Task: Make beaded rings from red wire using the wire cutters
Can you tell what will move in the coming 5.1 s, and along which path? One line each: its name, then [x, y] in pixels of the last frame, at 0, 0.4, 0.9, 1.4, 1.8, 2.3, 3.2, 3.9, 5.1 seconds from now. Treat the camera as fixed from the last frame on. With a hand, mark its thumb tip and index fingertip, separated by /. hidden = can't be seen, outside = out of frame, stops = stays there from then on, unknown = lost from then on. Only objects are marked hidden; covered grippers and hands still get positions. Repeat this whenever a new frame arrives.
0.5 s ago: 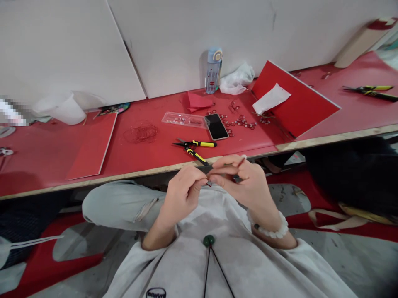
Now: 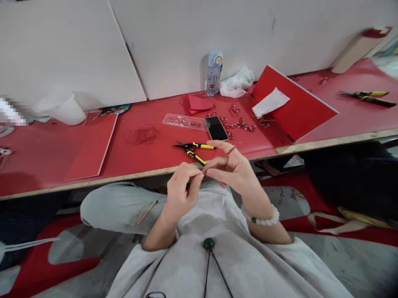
small red wire ring: [203, 172] [204, 178] [202, 178] [201, 180] [204, 184] [209, 194] [206, 189] [214, 191] [205, 182]
left hand: [201, 174]/[203, 180] [197, 179]/[203, 181] [197, 181]/[203, 184] [193, 177]/[197, 183] [196, 180]/[201, 186] [202, 187]/[207, 197] [199, 183]/[203, 191] [208, 188]/[214, 192] [200, 182]/[203, 187]
right hand: [205, 170]/[208, 148] [203, 186]/[204, 178] [206, 182]/[205, 183] [211, 174]/[208, 164] [207, 178]/[200, 181] [210, 180]/[208, 183] [207, 185]/[203, 183] [202, 169]/[222, 190] [207, 171]/[216, 188]

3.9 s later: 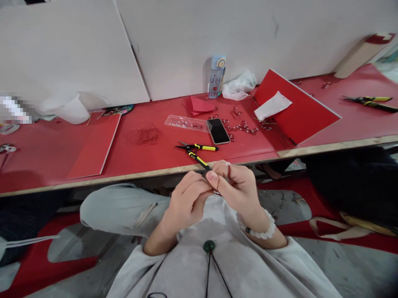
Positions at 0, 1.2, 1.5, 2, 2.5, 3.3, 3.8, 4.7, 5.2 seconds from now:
small red wire ring: [216, 193] [207, 184] [209, 187] [204, 194] [210, 192] [206, 186] [208, 165] [202, 179] [200, 184]
left hand: [210, 190]/[216, 194] [202, 183]/[205, 188] [203, 187]/[207, 191] [199, 191]/[205, 194] [202, 189]/[204, 196] [204, 177]/[201, 186] [222, 181]/[227, 181] [198, 176]/[200, 177] [199, 179]/[202, 189]
right hand: [205, 170]/[224, 192] [210, 173]/[218, 190] [208, 187]/[205, 185] [208, 195]/[204, 205] [213, 183]/[205, 170] [207, 192]/[214, 188] [193, 156]/[199, 160] [203, 181]/[204, 182] [199, 184]/[198, 183]

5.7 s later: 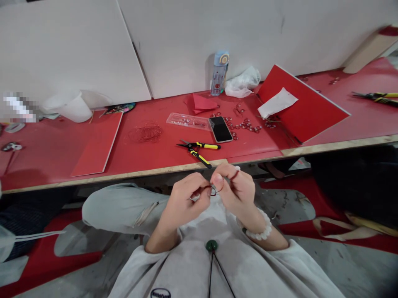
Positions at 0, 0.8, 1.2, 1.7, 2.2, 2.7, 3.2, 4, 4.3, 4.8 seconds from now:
small red wire ring: [212, 191] [208, 196] [207, 192] [206, 188] [206, 183] [201, 188] [206, 190] [210, 194] [207, 189] [205, 188]
left hand: [206, 189]/[206, 200] [200, 191]/[206, 196] [204, 195]/[206, 197] [207, 191]/[206, 197] [202, 184]/[206, 188] [195, 183]/[197, 191] [203, 184]/[204, 195] [203, 186]/[200, 199] [202, 182]/[200, 195] [199, 180]/[198, 192]
right hand: [214, 175]/[215, 189] [211, 182]/[212, 195] [205, 196]/[198, 186] [210, 188]/[203, 188] [207, 180]/[205, 184] [204, 182]/[201, 174] [204, 178]/[208, 188] [204, 173]/[221, 187] [201, 176]/[219, 193] [200, 187]/[214, 193]

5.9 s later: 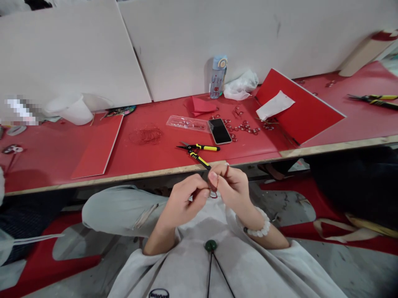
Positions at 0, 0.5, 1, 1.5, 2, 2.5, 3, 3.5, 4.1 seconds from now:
small red wire ring: [213, 194] [205, 195] [207, 194] [205, 192] [209, 193] [215, 194] [213, 196] [216, 197] [207, 191]
left hand: [208, 189]/[207, 199] [199, 191]/[203, 200] [201, 191]/[204, 199] [201, 194]/[206, 195] [202, 188]/[204, 195] [204, 189]/[206, 201] [202, 189]/[203, 200] [207, 189]/[206, 202] [200, 182]/[197, 197]
right hand: [207, 171]/[215, 190] [204, 177]/[212, 197] [206, 192]/[200, 184] [209, 190]/[204, 194] [214, 190]/[206, 182] [218, 182]/[209, 189] [214, 185]/[209, 192] [214, 189]/[215, 195] [207, 184]/[203, 192]

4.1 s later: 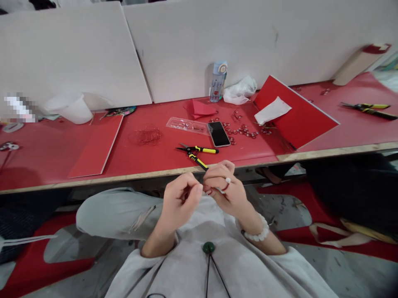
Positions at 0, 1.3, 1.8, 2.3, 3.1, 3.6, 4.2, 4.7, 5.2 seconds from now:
small red wire ring: [206, 192] [207, 189] [208, 186] [202, 183] [210, 189] [208, 193] [206, 188] [205, 187] [205, 190]
left hand: [199, 184]/[197, 198] [203, 184]/[202, 196] [205, 183]/[202, 194] [196, 181]/[195, 189] [206, 193]/[208, 198] [202, 191]/[204, 196] [203, 187]/[204, 192] [199, 184]/[201, 192] [197, 187]/[197, 197]
right hand: [207, 186]/[202, 193] [209, 184]/[209, 195] [206, 180]/[214, 190] [208, 189]/[205, 181] [211, 190]/[220, 212] [205, 175]/[209, 178] [212, 186]/[205, 192] [209, 185]/[201, 184] [214, 182]/[207, 186]

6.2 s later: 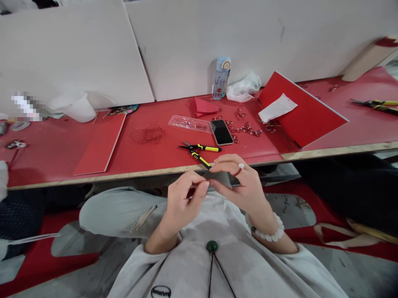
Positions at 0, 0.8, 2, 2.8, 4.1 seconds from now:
small red wire ring: [208, 183] [207, 190] [211, 187] [217, 191] [199, 179]
left hand: [205, 181]/[206, 191] [205, 180]/[205, 188] [205, 181]/[207, 190] [211, 190]/[212, 201] [191, 176]/[199, 179]
right hand: [210, 177]/[208, 174] [214, 183]/[207, 183] [207, 186]/[213, 188] [212, 191]/[220, 199] [232, 163]/[223, 159]

